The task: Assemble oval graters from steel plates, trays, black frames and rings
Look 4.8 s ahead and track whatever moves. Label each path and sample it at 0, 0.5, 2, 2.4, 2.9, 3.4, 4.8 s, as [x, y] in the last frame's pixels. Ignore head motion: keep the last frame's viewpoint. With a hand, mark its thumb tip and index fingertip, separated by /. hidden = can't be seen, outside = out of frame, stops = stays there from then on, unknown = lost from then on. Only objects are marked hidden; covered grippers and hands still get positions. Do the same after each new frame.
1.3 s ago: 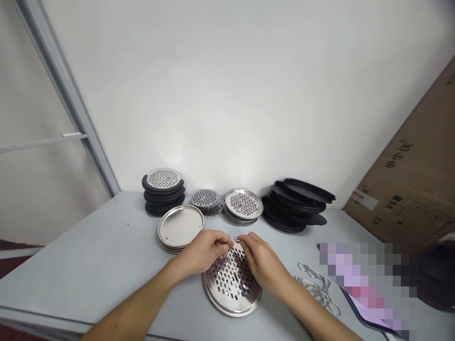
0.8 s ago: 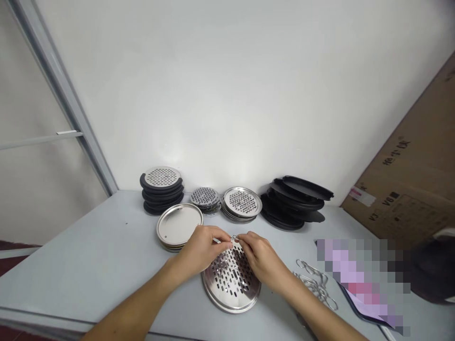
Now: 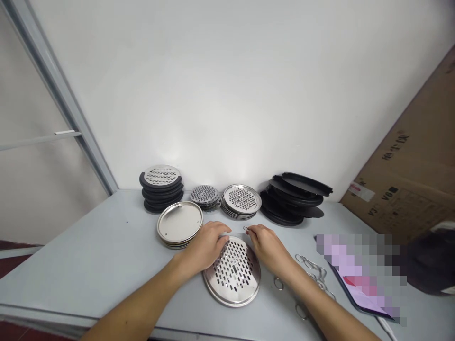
small metal ring clip: [246, 229] hidden [247, 228] [244, 236] [245, 237] [243, 235] [231, 235]
left hand: [227, 235]/[233, 232] [238, 241]/[241, 239] [239, 236]/[239, 236] [240, 242]/[239, 240] [239, 241]/[240, 243] [235, 245]/[239, 237] [233, 236]/[231, 244]

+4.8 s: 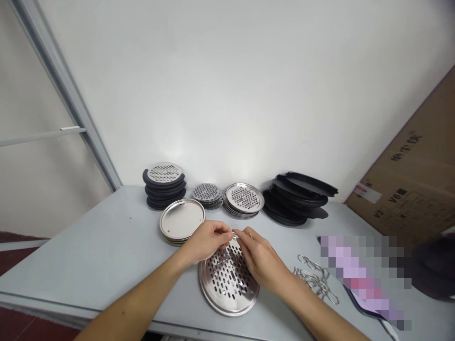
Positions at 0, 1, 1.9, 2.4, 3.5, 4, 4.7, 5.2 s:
left hand: [236, 234]/[234, 242] [234, 230]/[236, 227] [235, 234]/[237, 233] [235, 231]/[236, 233] [228, 229]/[229, 237] [234, 226]/[234, 226] [236, 231]/[241, 229] [235, 229]/[237, 228]
right hand: [241, 241]/[231, 241] [244, 235]/[236, 238] [244, 239]/[237, 244] [242, 238]/[236, 245] [237, 237]/[235, 251] [235, 237]/[236, 249] [238, 243]/[233, 222] [239, 243]/[232, 234]

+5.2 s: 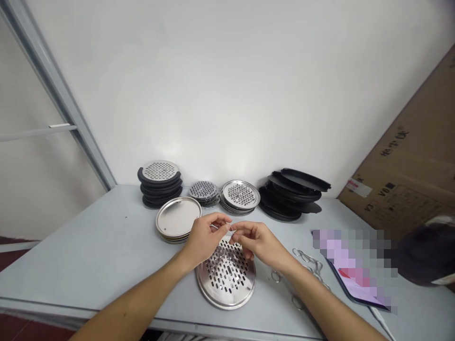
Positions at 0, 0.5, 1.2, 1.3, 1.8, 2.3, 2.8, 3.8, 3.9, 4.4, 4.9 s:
perforated steel grater plate with tray: [225, 272] [225, 272] [225, 272] [225, 272] [225, 272] [225, 272] [225, 272] [225, 271] [226, 268] [253, 257] [247, 258]
black oval plastic frame: [306, 181] [306, 181] [306, 181] [306, 181] [306, 176] [295, 162] [228, 225] [222, 217] [221, 216] [226, 234] [224, 267]
left hand: [231, 225]/[233, 224] [230, 229]/[231, 221] [231, 250]/[223, 237] [230, 249]/[223, 237] [230, 250]/[224, 237] [227, 234]/[225, 229] [204, 194]/[216, 202] [209, 202]/[209, 193] [209, 202]/[208, 193] [219, 231]/[223, 212] [213, 295]/[219, 237]
right hand: [235, 238]/[228, 230] [238, 226]/[239, 232] [268, 203]/[266, 202] [283, 193]/[282, 193] [297, 182]/[294, 177] [293, 176]/[289, 175] [247, 240]/[238, 244] [236, 246]/[250, 256] [237, 241]/[250, 249] [258, 231]/[259, 234] unknown

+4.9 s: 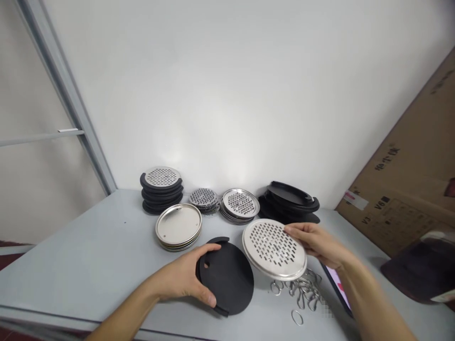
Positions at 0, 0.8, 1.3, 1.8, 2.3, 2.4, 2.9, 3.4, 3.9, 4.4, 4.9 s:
perforated steel grater plate with tray: [247, 269] [238, 270] [235, 266] [236, 267] [232, 267] [231, 268] [230, 267] [230, 267] [231, 268] [229, 256] hidden
black oval plastic frame: [225, 277] [224, 270] [226, 267] [229, 268] [226, 268] [226, 269] [226, 268] [226, 269] [227, 269] [224, 254] [233, 275]
left hand: [213, 307]/[219, 246] [214, 308]/[218, 238] [215, 311]/[221, 248] [213, 304]/[216, 238] [213, 302]/[211, 232] [213, 302]/[211, 232] [215, 301]/[215, 232] [214, 302]/[218, 235] [215, 261]/[213, 232] [213, 251]/[211, 226] [230, 306]/[255, 296]

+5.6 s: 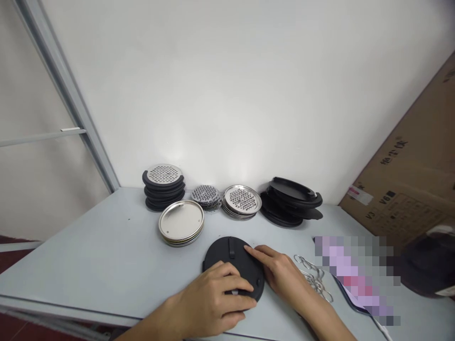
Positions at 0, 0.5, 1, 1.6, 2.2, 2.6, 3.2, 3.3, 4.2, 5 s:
small metal ring clip: hidden [242, 237] [240, 236] [238, 235] [231, 234] stops
left hand: [245, 315]/[259, 310] [243, 245]/[249, 241] [244, 244]/[241, 253] [235, 230]/[234, 238] [226, 233]/[229, 236] [226, 235]/[230, 238] [226, 235]/[231, 236] [226, 236]/[233, 235] [226, 235]/[232, 234] [225, 239]/[231, 241]
right hand: [268, 264]/[243, 247] [253, 225]/[244, 215] [240, 235]/[233, 214] [240, 240]/[233, 232] [238, 235]/[233, 234] [239, 238]/[234, 240] [239, 239]/[234, 240] [239, 239]/[233, 240] [240, 239]/[232, 238] [241, 241]/[232, 242]

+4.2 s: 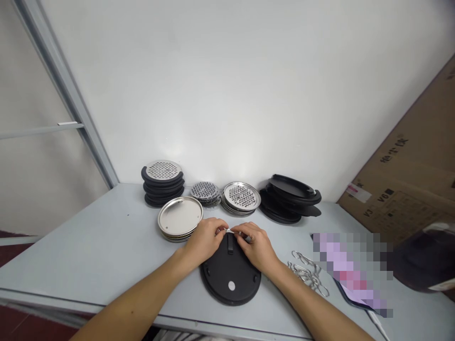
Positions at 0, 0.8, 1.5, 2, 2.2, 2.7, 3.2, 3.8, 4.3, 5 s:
black oval plastic frame: [231, 270] [231, 270] [231, 270] [231, 270] [231, 270] [231, 270] [238, 272] [242, 271] [212, 252] [220, 258]
small metal ring clip: [229, 230] [230, 232] [231, 233] [234, 234] [235, 234] [234, 227] [244, 226] [248, 225] [248, 220] [250, 218]
left hand: [224, 230]/[230, 230] [223, 234]/[229, 237] [224, 235]/[231, 236] [227, 235]/[235, 238] [228, 235]/[236, 237] [228, 229]/[233, 224] [241, 235]/[243, 229] [237, 225]/[239, 240] [242, 238]/[244, 250] unknown
right hand: [239, 234]/[230, 233] [240, 237]/[230, 237] [238, 238]/[233, 243] [240, 237]/[236, 244] [241, 238]/[238, 246] [243, 230]/[236, 224] [244, 220]/[245, 222] [250, 215]/[253, 221] [252, 215]/[251, 224] [244, 231]/[252, 221]

